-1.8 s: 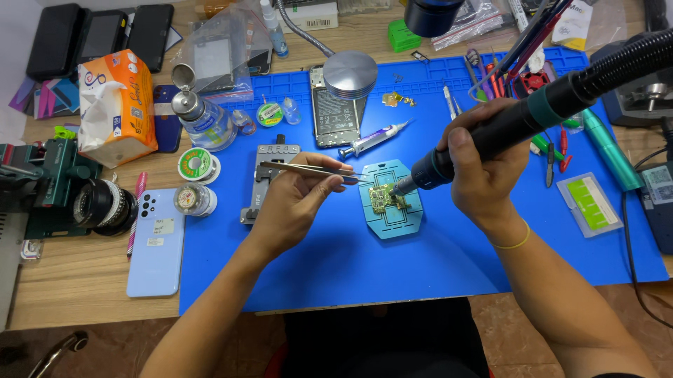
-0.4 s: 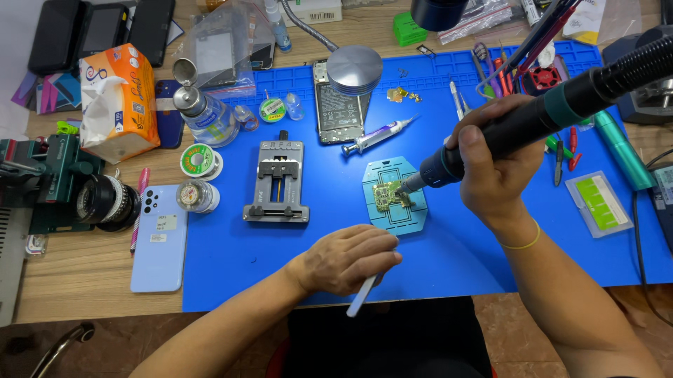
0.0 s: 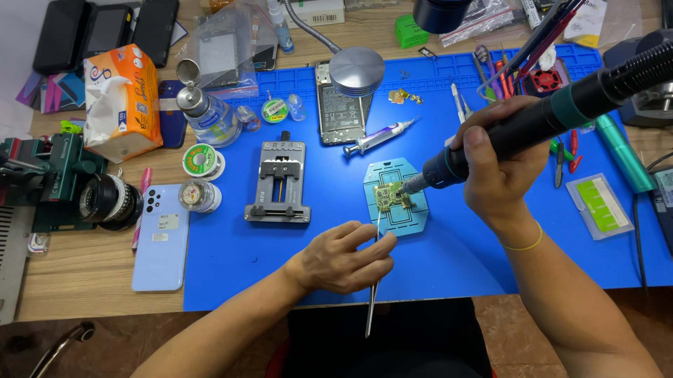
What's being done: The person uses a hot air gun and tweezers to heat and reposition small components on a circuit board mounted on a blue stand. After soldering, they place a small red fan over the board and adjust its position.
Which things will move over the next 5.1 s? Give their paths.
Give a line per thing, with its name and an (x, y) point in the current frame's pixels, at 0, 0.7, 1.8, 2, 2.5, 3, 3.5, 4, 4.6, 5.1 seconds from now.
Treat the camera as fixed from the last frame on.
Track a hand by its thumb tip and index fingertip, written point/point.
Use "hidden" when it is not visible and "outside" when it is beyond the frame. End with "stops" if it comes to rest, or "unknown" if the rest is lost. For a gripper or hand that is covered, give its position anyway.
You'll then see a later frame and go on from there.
black hot air gun with teal ring: (513, 128) (510, 130) (518, 146) (519, 153) (517, 159) (519, 159) (513, 156) stops
metal tweezers: (374, 275) (377, 248) (334, 168) (334, 178) stops
left hand: (385, 258)/(379, 261) (396, 238)/(365, 232) (354, 180)/(348, 162) (355, 190)/(345, 161) (358, 191)/(350, 170) (357, 188)/(350, 174) (356, 187)/(353, 174) (358, 188)/(346, 163) (354, 187)/(344, 175) (356, 187)/(344, 174)
right hand: (473, 129)/(496, 117) (470, 129)/(492, 117) (476, 138)/(498, 126) (479, 143)/(505, 132) (477, 151)/(503, 140) (478, 150)/(506, 141) (470, 147)/(498, 136) (468, 149)/(494, 137) stops

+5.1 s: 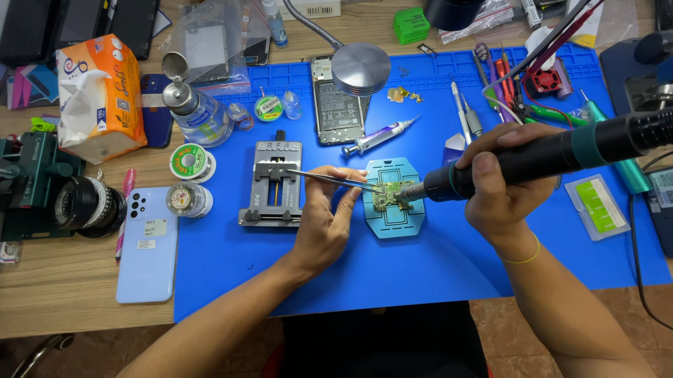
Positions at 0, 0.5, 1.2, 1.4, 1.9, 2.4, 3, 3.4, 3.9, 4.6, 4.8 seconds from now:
black hot air gun with teal ring: (526, 161) (527, 159) (523, 157) (525, 157) (523, 160) (520, 157) (519, 157) (519, 158) (518, 156) (533, 143) (526, 132)
right hand: (483, 152)/(508, 139) (485, 148)/(509, 139) (479, 148)/(503, 137) (481, 148)/(506, 138) (476, 152)/(504, 139) (474, 149)/(498, 138) (473, 149)/(497, 138) (470, 147)/(492, 140) (473, 149)/(497, 138) (486, 136)/(510, 124) (477, 131)/(501, 116)

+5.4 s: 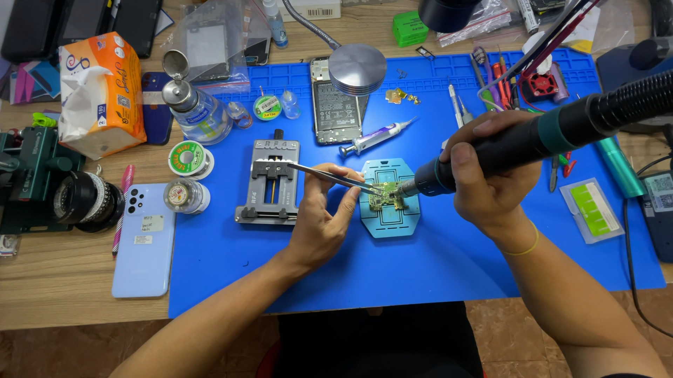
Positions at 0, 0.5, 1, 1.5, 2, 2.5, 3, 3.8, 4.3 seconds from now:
black hot air gun with teal ring: (505, 148) (508, 148) (509, 154) (511, 156) (525, 149) stops
metal tweezers: (332, 177) (334, 178) (334, 179) (331, 180) (309, 167) (317, 205) (333, 217) (345, 219) (344, 217)
left hand: (356, 190)/(345, 173) (356, 192)/(345, 175) (356, 191)/(347, 177) (353, 191)/(341, 178) (335, 180)/(315, 161) (339, 195)/(314, 201) (347, 202)/(338, 194) (361, 204)/(363, 199) (358, 204)/(362, 195)
right hand: (459, 144)/(482, 132) (463, 144)/(489, 131) (464, 145)/(492, 136) (467, 148)/(494, 137) (481, 138)/(507, 128) (481, 140)/(508, 131) stops

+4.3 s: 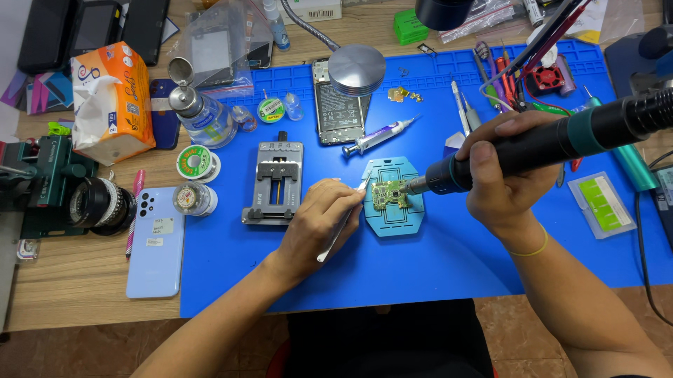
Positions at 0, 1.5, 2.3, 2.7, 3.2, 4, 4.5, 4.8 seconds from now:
black hot air gun with teal ring: (526, 149) (523, 150) (514, 151) (516, 152) (515, 151) (511, 155) (508, 153) (509, 148)
metal tweezers: (346, 216) (339, 211) (316, 201) (329, 202) (346, 208) (325, 206) (329, 197) (333, 191)
left hand: (361, 203)/(363, 195) (356, 207)/(355, 188) (340, 195)/(339, 177) (354, 195)/(354, 179) (364, 201)/(366, 186) (354, 201)/(350, 177) (354, 198)/(359, 182) (353, 197)/(356, 185)
right hand: (480, 141)/(505, 131) (479, 142)/(504, 132) (468, 144)/(494, 134) (470, 146)/(497, 133) (469, 145)/(496, 133) (465, 149)/(491, 137) (462, 147)/(487, 135) (462, 143)/(489, 131)

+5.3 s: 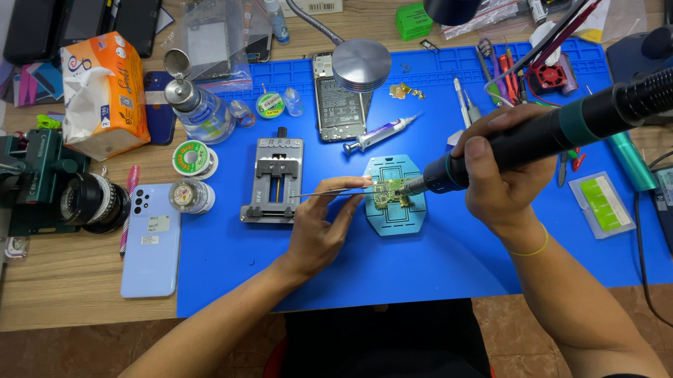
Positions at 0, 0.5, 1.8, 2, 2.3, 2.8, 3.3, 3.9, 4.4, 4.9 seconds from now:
left hand: (360, 200)/(364, 184) (360, 194)/(360, 179) (352, 189)/(353, 180) (354, 190)/(352, 176) (358, 189)/(360, 176) (358, 190)/(359, 179) (360, 192)/(360, 181) (355, 188)/(357, 177) (349, 186)/(349, 173) (350, 187)/(350, 174)

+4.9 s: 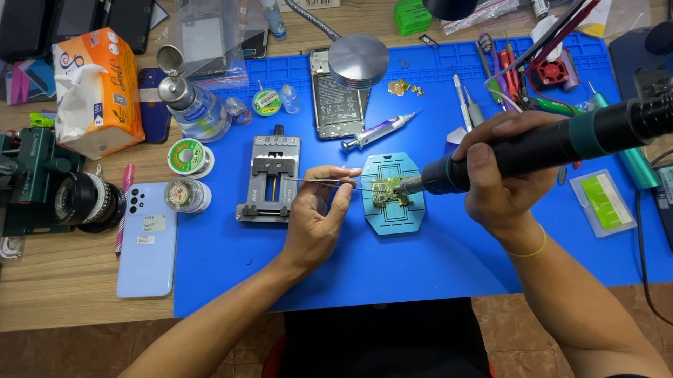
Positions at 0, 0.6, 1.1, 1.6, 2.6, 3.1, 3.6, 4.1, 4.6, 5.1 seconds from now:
black hot air gun with teal ring: (525, 151) (519, 150) (512, 146) (502, 149) stops
right hand: (476, 143)/(506, 132) (470, 143)/(499, 129) (462, 142)/(490, 128) (453, 144)/(479, 132) stops

